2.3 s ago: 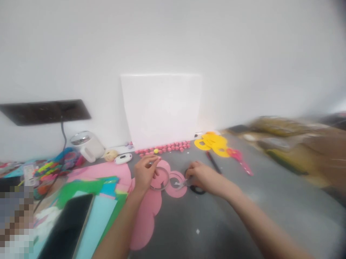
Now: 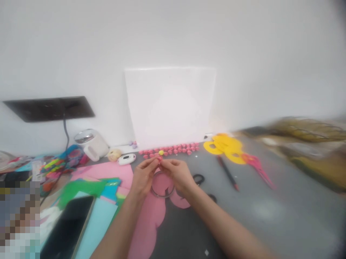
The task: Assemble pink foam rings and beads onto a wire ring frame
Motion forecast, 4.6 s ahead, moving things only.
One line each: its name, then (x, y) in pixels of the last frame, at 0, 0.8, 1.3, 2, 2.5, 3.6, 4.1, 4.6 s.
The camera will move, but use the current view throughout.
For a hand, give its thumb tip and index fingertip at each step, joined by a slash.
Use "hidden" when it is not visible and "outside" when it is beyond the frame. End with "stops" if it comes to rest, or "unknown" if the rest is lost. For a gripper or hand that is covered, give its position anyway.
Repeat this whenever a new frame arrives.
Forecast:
right hand: (161, 160)/(161, 163) (164, 165)/(166, 163) (164, 165)/(164, 164) (162, 168)/(163, 168) stops

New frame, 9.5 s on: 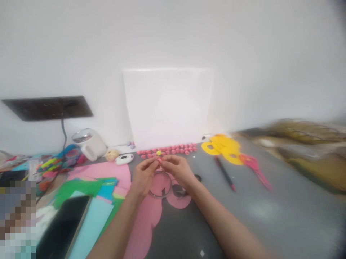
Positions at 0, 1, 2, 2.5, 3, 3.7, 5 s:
left hand: (160, 161)/(158, 158) (160, 161)/(158, 158) (160, 162)/(159, 158) (159, 162)/(158, 158) (159, 163)/(159, 159) (151, 158)/(151, 155) (158, 162)/(157, 158)

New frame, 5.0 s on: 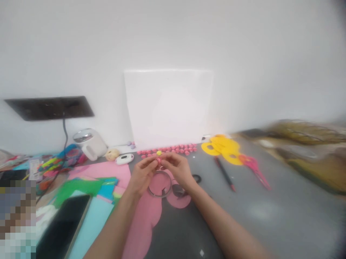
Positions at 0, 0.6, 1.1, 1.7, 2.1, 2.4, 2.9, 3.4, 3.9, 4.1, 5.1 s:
small rolled pink foam rose: (159, 162) (159, 161) (160, 161) (159, 161) (159, 162) (158, 161) (165, 158) (140, 153) (138, 156) stops
left hand: (158, 162)/(158, 158) (158, 161)/(158, 157) (160, 162)/(159, 158) (158, 161)/(158, 159) (159, 162)/(159, 161) (155, 158)/(156, 159) (137, 156)/(138, 157) (128, 163)/(126, 160) stops
right hand: (162, 161)/(160, 159) (161, 161)/(158, 157) (163, 160)/(160, 160) (163, 160)/(160, 159) (160, 166)/(158, 162) (162, 163)/(160, 161) (167, 160)/(166, 161) (141, 156)/(142, 156) (137, 158)/(138, 157) (137, 159)/(138, 159) (140, 152)/(138, 154)

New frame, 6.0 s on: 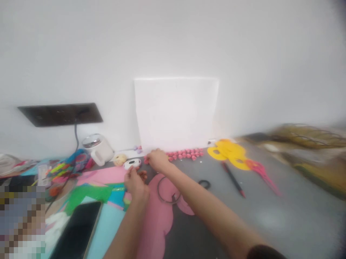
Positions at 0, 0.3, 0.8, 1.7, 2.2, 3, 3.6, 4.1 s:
pink foam spiral ring: (186, 204) (186, 204) (186, 204) (186, 204) (186, 204) (186, 204) (186, 204) (193, 206)
right hand: (148, 160)/(148, 162) (150, 159)/(146, 160) (161, 168)/(159, 169) (183, 168)/(180, 169) (187, 176)/(178, 174) (181, 170)/(184, 171) (190, 178)/(191, 181) (199, 175)/(191, 171)

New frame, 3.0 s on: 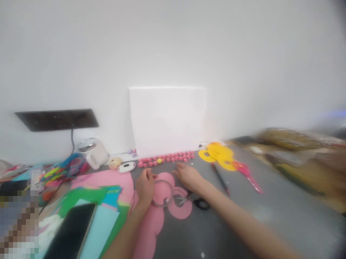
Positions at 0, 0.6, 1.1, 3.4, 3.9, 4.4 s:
pink foam spiral ring: (180, 204) (180, 204) (183, 205) (190, 212) (189, 192) (168, 178)
left hand: (149, 171)/(154, 172) (149, 171)/(154, 173) (185, 195)/(185, 194) (190, 245)/(204, 235) (183, 196)/(178, 185) (169, 172)/(169, 175)
right hand: (173, 173)/(177, 174) (182, 179)/(184, 183) (190, 177)/(184, 173) unknown

